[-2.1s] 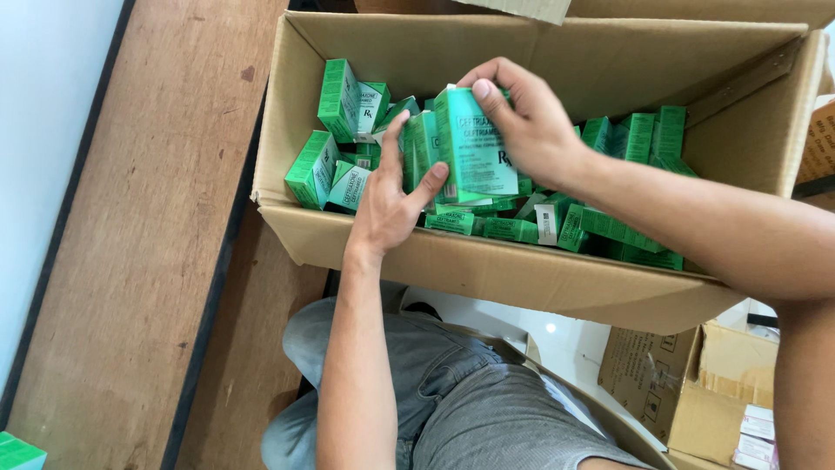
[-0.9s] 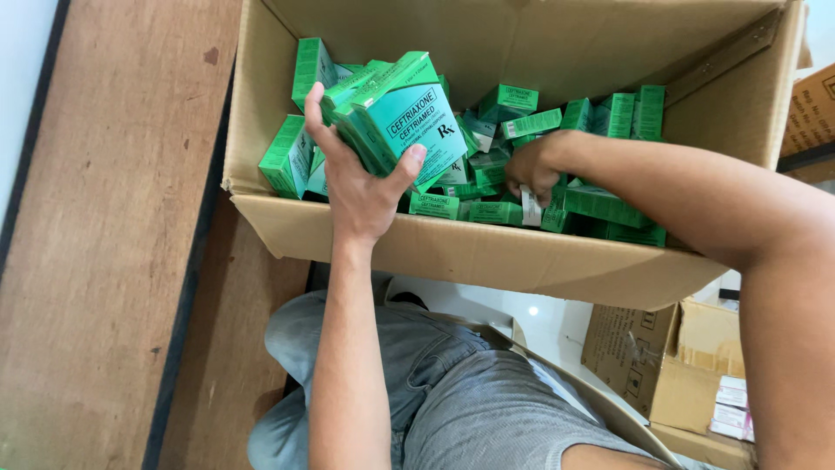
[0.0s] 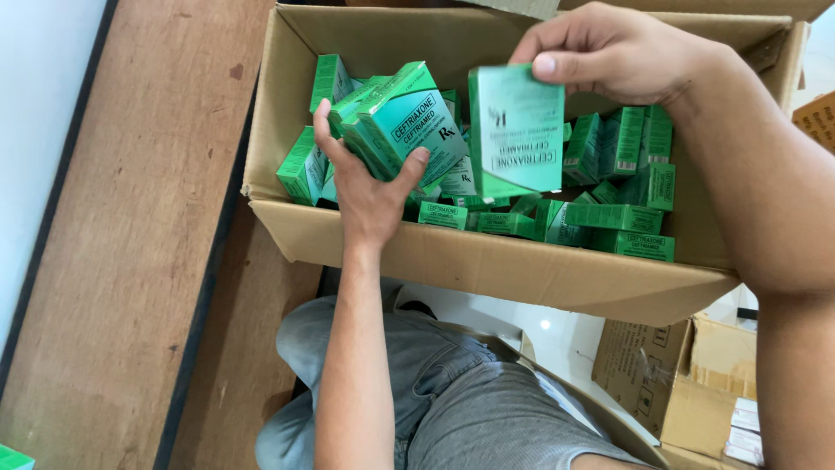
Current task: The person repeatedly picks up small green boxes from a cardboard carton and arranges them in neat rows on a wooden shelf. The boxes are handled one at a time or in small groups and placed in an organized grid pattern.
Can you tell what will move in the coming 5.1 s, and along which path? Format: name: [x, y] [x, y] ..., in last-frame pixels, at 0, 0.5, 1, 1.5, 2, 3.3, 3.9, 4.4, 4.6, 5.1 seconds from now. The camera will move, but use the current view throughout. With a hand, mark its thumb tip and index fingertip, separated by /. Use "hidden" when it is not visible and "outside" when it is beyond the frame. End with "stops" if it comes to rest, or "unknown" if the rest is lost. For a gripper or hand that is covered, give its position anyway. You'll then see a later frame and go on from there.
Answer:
bunch of green medicine boxes: [355, 111] [353, 114] [351, 135] [362, 137] [181, 283] outside hidden hidden hidden hidden
green Ceftriaxone box: [411, 127] [412, 141] [381, 128] [406, 136] [230, 262] outside hidden hidden hidden hidden
green Ceftriaxone box: [517, 131] [456, 63] [435, 120] [451, 130] [262, 274] outside outside outside stops
green Ceftriaxone box: [330, 81] [330, 81] [330, 81] [330, 81] [330, 81] [330, 81] [330, 81] [330, 81] [320, 107] [265, 152]
left hand: [423, 151]/[319, 101] [421, 152]/[318, 105] [417, 174]/[309, 114] [422, 182]/[350, 125] [251, 352]/[113, 305] outside outside [242, 185]/[223, 149] [262, 177]/[236, 145] [249, 177]/[230, 152]
right hand: [535, 72]/[508, 83] [505, 64]/[487, 24] [470, 151]/[440, 99] [481, 145]/[442, 123] [332, 265]/[265, 231] outside [148, 431]/[42, 422] [314, 113]/[273, 101] [325, 112]/[293, 106] [244, 152]/[234, 130]

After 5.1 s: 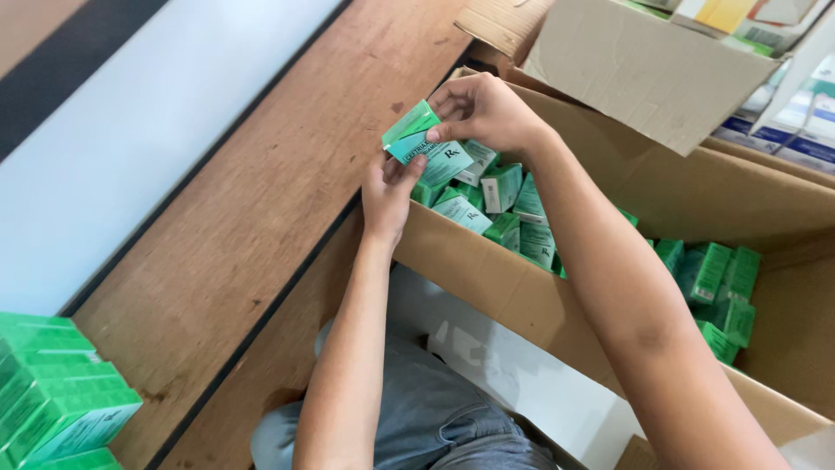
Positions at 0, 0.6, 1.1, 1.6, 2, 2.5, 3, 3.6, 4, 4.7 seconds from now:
green Ceftriaxone box: [428, 146] [381, 123] [378, 138] [401, 135] [379, 147] [200, 317] [46, 435] [34, 452] hidden hidden
green Ceftriaxone box: [423, 193] [431, 175] [450, 127] [451, 147] [416, 151] [234, 328] [95, 442] [79, 464] hidden hidden
green Ceftriaxone box: [501, 188] [501, 188] [501, 188] [501, 188] [501, 188] hidden hidden hidden hidden [484, 188]
left hand: [422, 156]/[412, 133] [347, 128]/[361, 113] [358, 146]/[366, 127] [414, 165]/[399, 135] [427, 165]/[394, 142] [240, 354]/[160, 319] outside outside [299, 244]/[258, 204] [424, 168]/[425, 150]
right hand: [434, 135]/[431, 117] [445, 189]/[435, 160] [461, 137]/[454, 113] [464, 145]/[457, 130] [438, 154]/[417, 125] [267, 339]/[209, 289] [154, 431]/[103, 377] [160, 433]/[82, 369] [307, 217]/[262, 180] [496, 191]/[470, 170]

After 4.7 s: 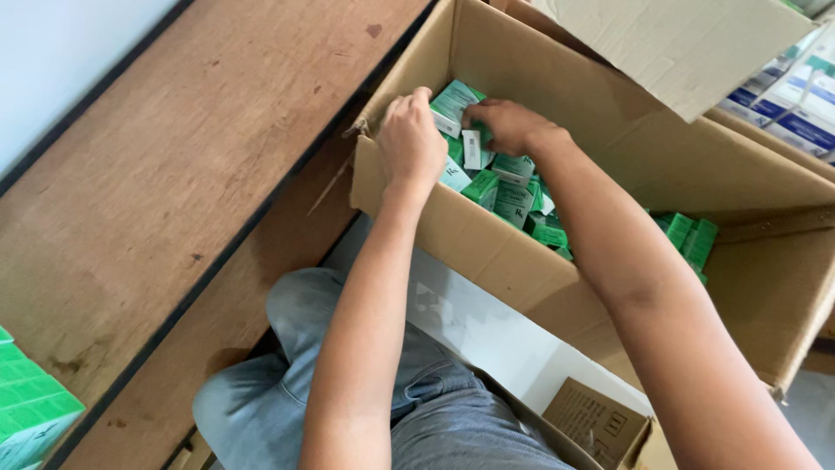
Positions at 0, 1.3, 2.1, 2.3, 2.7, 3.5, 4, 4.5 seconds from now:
green Ceftriaxone box: [476, 148] [426, 74] [451, 92] [427, 80] [416, 74] [373, 72] [385, 76] [380, 82]
green Ceftriaxone box: [454, 107] [454, 107] [454, 107] [454, 107] [454, 107] [464, 91] [450, 64] [427, 77]
left hand: [425, 118]/[428, 97] [414, 112]/[393, 69] [447, 129]/[412, 83] [432, 125]/[403, 94] [428, 120]/[396, 93] [397, 111]/[333, 78] [398, 117]/[348, 73] [406, 127]/[369, 86]
right hand: [493, 151]/[467, 125] [464, 71]/[453, 37] [484, 62]/[470, 38] [493, 60]/[480, 56] [476, 139]/[469, 96] [467, 117]/[479, 104] [463, 98]/[489, 82] [446, 109]/[424, 66]

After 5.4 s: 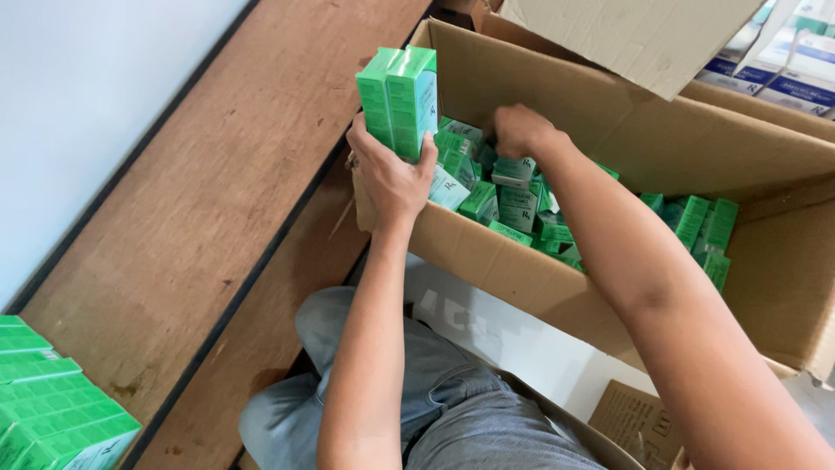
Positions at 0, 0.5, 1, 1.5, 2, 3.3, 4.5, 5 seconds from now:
green Ceftriaxone box: [378, 99] [379, 97] [334, 110] [329, 138] [323, 154] [334, 167] outside outside
green Ceftriaxone box: [414, 102] [414, 100] [371, 98] [369, 171] [346, 167] [359, 162] outside outside
green Ceftriaxone box: hidden [498, 169] [453, 80] [363, 108] [361, 114] [389, 147] outside outside
left hand: [431, 136]/[367, 111] [430, 133]/[369, 107] [392, 125]/[332, 114] [345, 166]/[340, 141] [368, 171]/[330, 148] [411, 192]/[302, 161] outside outside
right hand: [507, 149]/[484, 135] [527, 176]/[486, 149] [490, 115]/[424, 55] [400, 104]/[372, 41] [399, 98]/[372, 86] [411, 108]/[366, 118] outside outside

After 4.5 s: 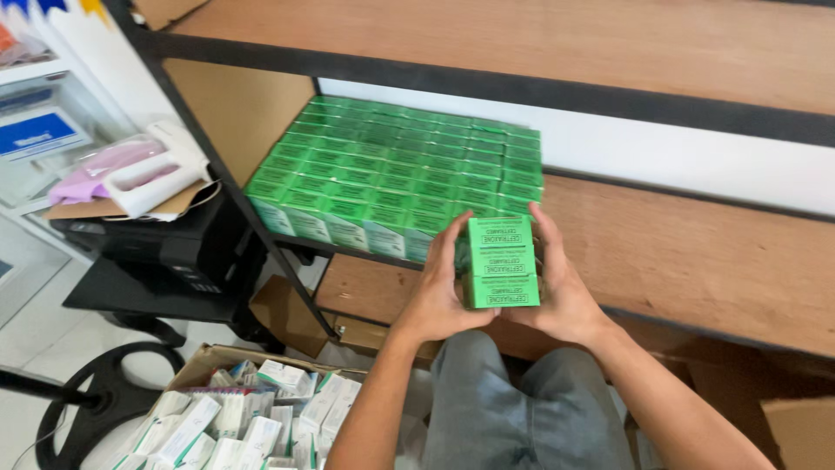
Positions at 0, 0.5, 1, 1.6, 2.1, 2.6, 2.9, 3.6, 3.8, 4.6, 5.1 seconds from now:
green Ceftriaxone box: [500, 234] [384, 171] hidden hidden hidden hidden hidden hidden hidden hidden hidden
green Ceftriaxone box: [502, 262] [385, 197] hidden hidden hidden hidden hidden hidden hidden hidden hidden
green Ceftriaxone box: [505, 291] [371, 219] [316, 121] [310, 120] [309, 121] [306, 119] [297, 119] [318, 101] [318, 101] hidden hidden
left hand: [496, 311]/[461, 214] [381, 249]/[359, 156] [301, 150]/[297, 104] [306, 157]/[296, 127] [303, 156]/[293, 125] [305, 156]/[295, 124] [303, 158]/[292, 128] [505, 172]/[502, 151] [755, 274]/[789, 240] outside outside
right hand: [497, 313]/[534, 203] [388, 247]/[397, 145] [331, 130]/[346, 96] [336, 118]/[342, 92] [331, 128]/[337, 96] [327, 133]/[333, 96] [326, 133]/[332, 90] [562, 265]/[545, 206] [767, 338]/[781, 260] outside outside

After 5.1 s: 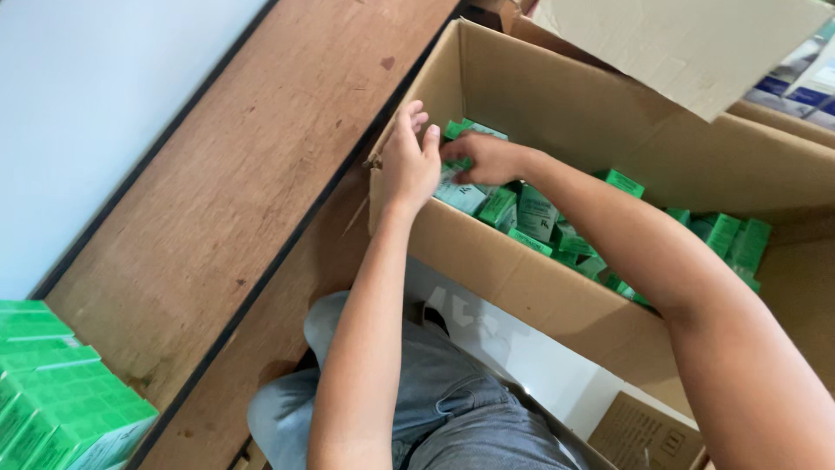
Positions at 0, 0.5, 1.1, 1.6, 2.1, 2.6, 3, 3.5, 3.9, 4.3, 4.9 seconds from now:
green Ceftriaxone box: [458, 176] [469, 138] [435, 113] [425, 117] [381, 108] [378, 113] [359, 127] [364, 108] [369, 100] [366, 98] [314, 127]
green Ceftriaxone box: [497, 209] [497, 209] [503, 201] [474, 128] [424, 113] [423, 118] [395, 127] [378, 116] [386, 107] [382, 107] [329, 110]
green Ceftriaxone box: hidden hidden hidden hidden hidden [469, 134] [432, 79] [425, 122] [428, 115] [427, 116] [376, 120]
pair of green medicine boxes: hidden hidden [467, 181] [467, 181] [467, 181] [467, 181] [467, 181] [467, 181] [467, 181] [463, 184] [472, 145]
left hand: [431, 131]/[417, 106] [460, 130]/[414, 98] [436, 113]/[407, 102] [442, 117]/[421, 107] [432, 113]/[379, 94] [428, 120]/[373, 103] [416, 127]/[339, 122] [439, 143]/[350, 115] [438, 136]/[347, 109] [439, 138]/[349, 106] [385, 143]/[315, 114]
right hand: [455, 187]/[436, 164] [478, 145]/[465, 114] [515, 205]/[503, 183] [488, 97]/[481, 77] [437, 168]/[431, 136] [465, 155]/[457, 120] [468, 96]/[457, 70] [485, 100]/[464, 110] [521, 167]/[493, 130] [486, 197]/[456, 174] [537, 151]/[495, 98]

